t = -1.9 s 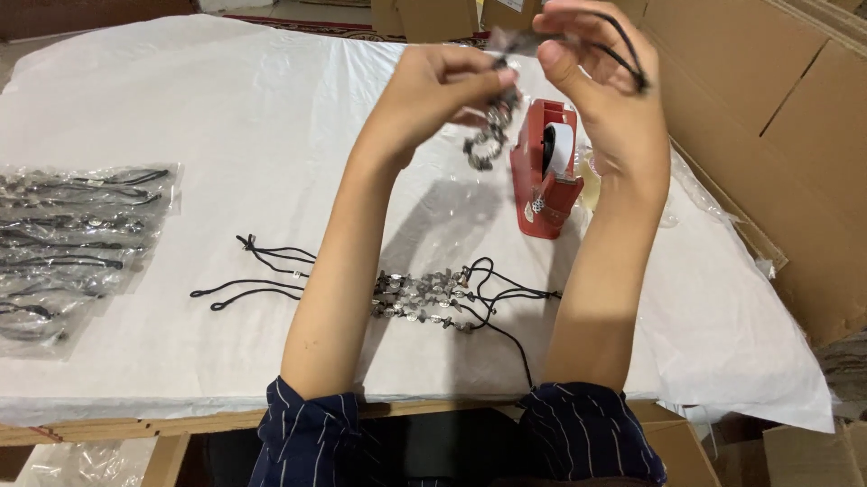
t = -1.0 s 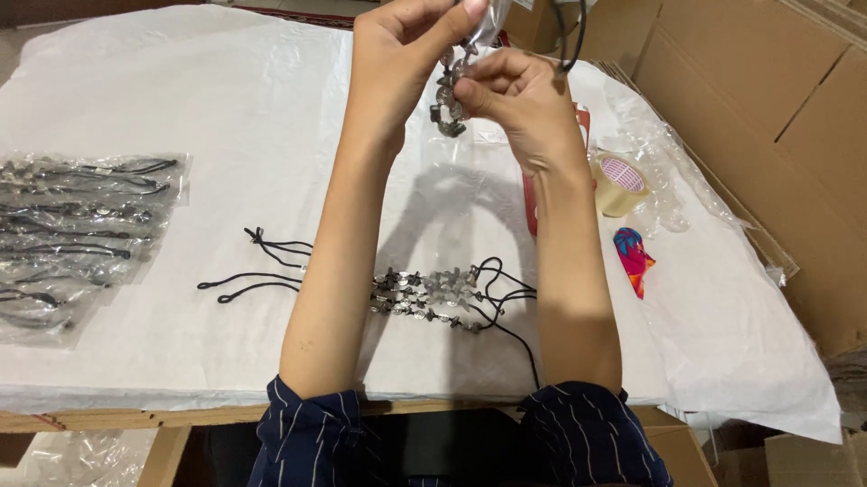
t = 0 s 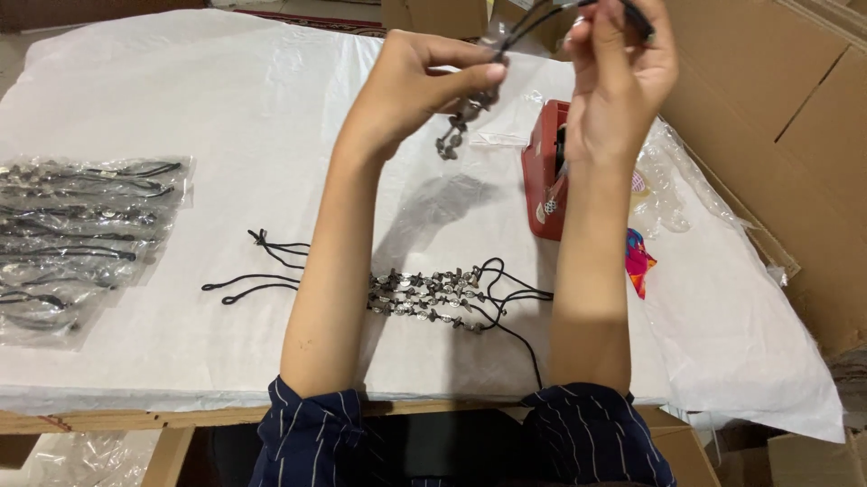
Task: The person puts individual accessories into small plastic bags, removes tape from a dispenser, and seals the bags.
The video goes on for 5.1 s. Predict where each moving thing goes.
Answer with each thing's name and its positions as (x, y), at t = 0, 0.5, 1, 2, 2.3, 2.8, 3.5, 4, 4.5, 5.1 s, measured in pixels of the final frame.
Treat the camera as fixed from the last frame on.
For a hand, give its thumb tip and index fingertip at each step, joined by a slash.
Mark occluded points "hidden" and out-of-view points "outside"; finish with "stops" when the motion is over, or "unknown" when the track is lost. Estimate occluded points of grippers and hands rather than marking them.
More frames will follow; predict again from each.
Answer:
beaded necklace with black cord: (481, 84) (505, 80) (506, 38) (542, 100) (523, 85) (420, 63) (411, 66) (509, 76) (510, 110) (492, 146)
small clear plastic bag: (458, 133) (486, 132) (482, 105) (545, 131) (500, 129) (420, 117) (414, 128) (493, 120) (504, 132) (493, 134)
left hand: (503, 72)/(505, 60) (532, 54)/(537, 49) (517, 46)/(514, 28) (560, 88)/(563, 73) (542, 57)/(545, 56) outside/(414, 27) outside/(382, 28) outside outside outside/(464, 9)
right hand: (598, 10)/outside outside (565, 7)/outside (605, 7)/(584, 22) (591, 13)/(548, 16) (423, 107)/(429, 98) (460, 49)/(443, 32) (566, 2)/(566, 9) (570, 2)/(568, 10) (549, 7)/(547, 12)

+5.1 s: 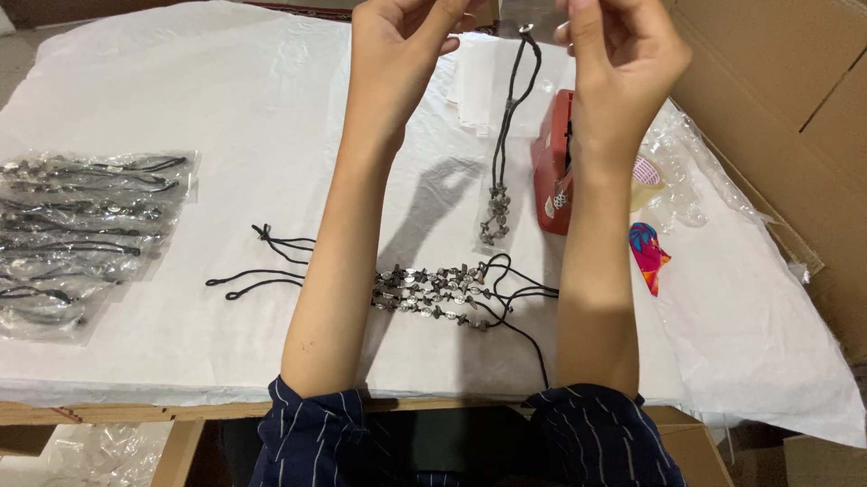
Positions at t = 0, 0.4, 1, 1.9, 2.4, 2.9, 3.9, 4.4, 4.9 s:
beaded necklace with black cord: (505, 141) (492, 141) (495, 108) (433, 135) (486, 166) (486, 151) (411, 158) (420, 154) (422, 160)
small clear plastic bag: (507, 129) (496, 122) (535, 86) (457, 98) (487, 150) (487, 140) (413, 160) (420, 160) (424, 165)
left hand: outside (490, 25)/(483, 6) (430, 158)/(439, 135) (472, 82)/(473, 70) (512, 88)/(506, 58) (492, 64)/(456, 12) (401, 54)/(397, 40) (417, 190)/(425, 182) (427, 209)/(430, 203)
right hand: outside outside/(568, 5) (635, 62)/(659, 37) (526, 49)/(529, 50) (503, 48)/(508, 22) (519, 51)/(517, 53) (440, 186)/(436, 180) (447, 218)/(449, 218) (453, 210)/(445, 205)

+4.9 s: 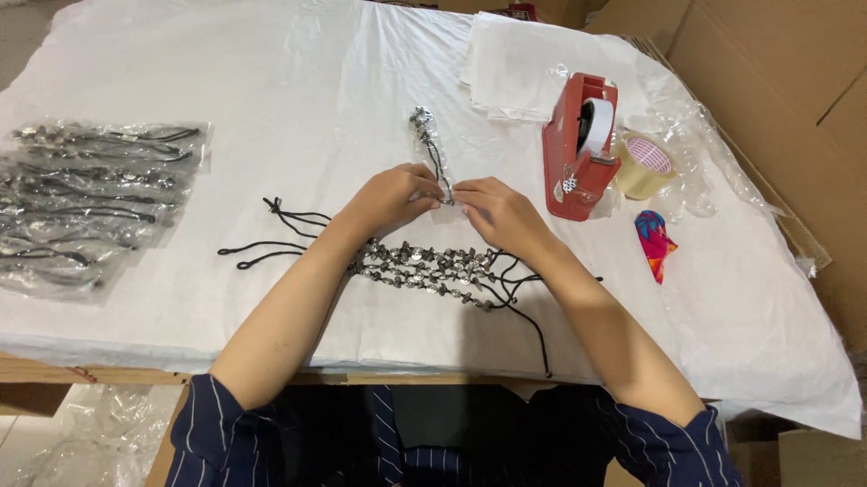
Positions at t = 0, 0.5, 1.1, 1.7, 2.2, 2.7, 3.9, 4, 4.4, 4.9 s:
right hand: (463, 207)/(455, 202) (497, 179)/(493, 171) (609, 143)/(608, 155) (621, 144)/(619, 152) (615, 152)/(611, 169) (642, 153)/(597, 181) (608, 169)/(590, 185) (608, 168)/(591, 185) (600, 172)/(588, 187) (567, 172)/(537, 188)

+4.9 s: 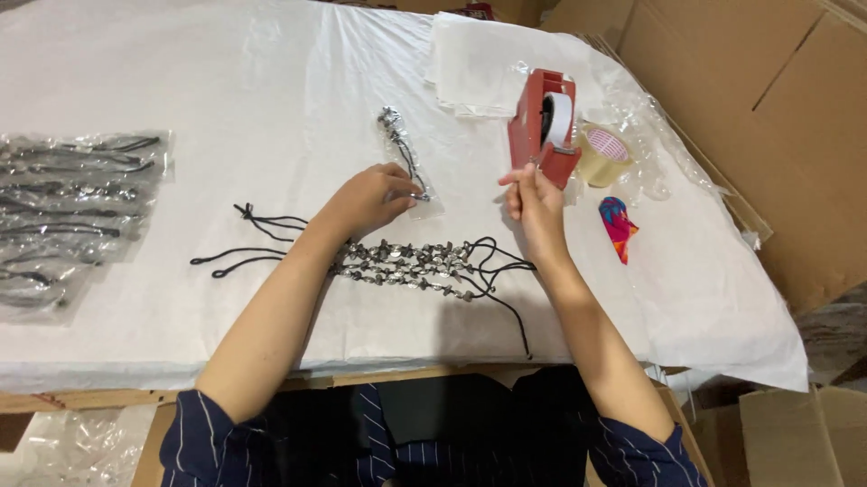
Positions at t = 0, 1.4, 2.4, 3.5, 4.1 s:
beaded necklace with black cord: (404, 152) (404, 153) (409, 170) stops
small clear plastic bag: (406, 160) (407, 161) (411, 178) stops
left hand: (413, 204)/(419, 193) (411, 182)/(414, 166) (407, 208)/(410, 204) stops
right hand: (530, 164)/(503, 181) (454, 168)/(448, 151) (432, 186)/(431, 171) (438, 198)/(442, 166) (427, 199)/(425, 203)

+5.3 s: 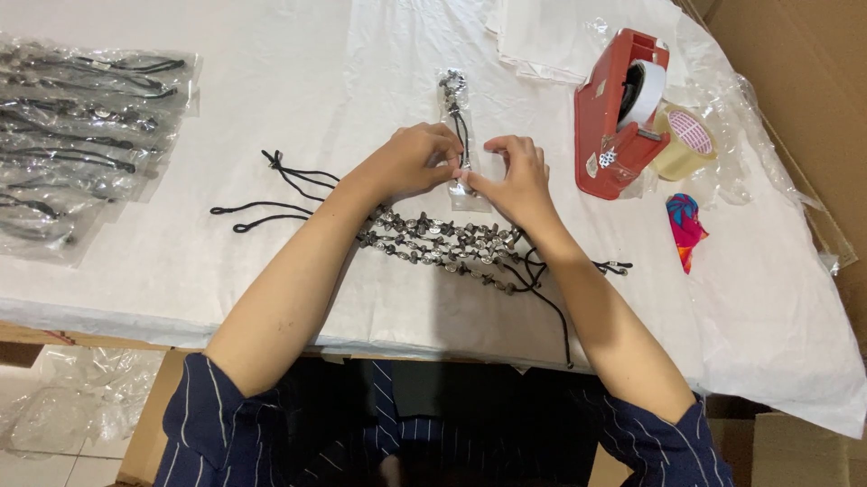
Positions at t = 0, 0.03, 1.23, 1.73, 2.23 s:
beaded necklace with black cord: (459, 130) (459, 130) (459, 129) (455, 123) (485, 131)
small clear plastic bag: (461, 139) (460, 139) (461, 139) (455, 132) (492, 133)
left hand: (456, 173)/(453, 173) (456, 174)/(454, 174) (453, 176)/(462, 165) (444, 163)/(458, 156) (444, 149)/(452, 108)
right hand: (466, 180)/(487, 151) (466, 178)/(487, 152) (490, 158)/(487, 151) (448, 208)/(451, 177) (584, 114)/(550, 113)

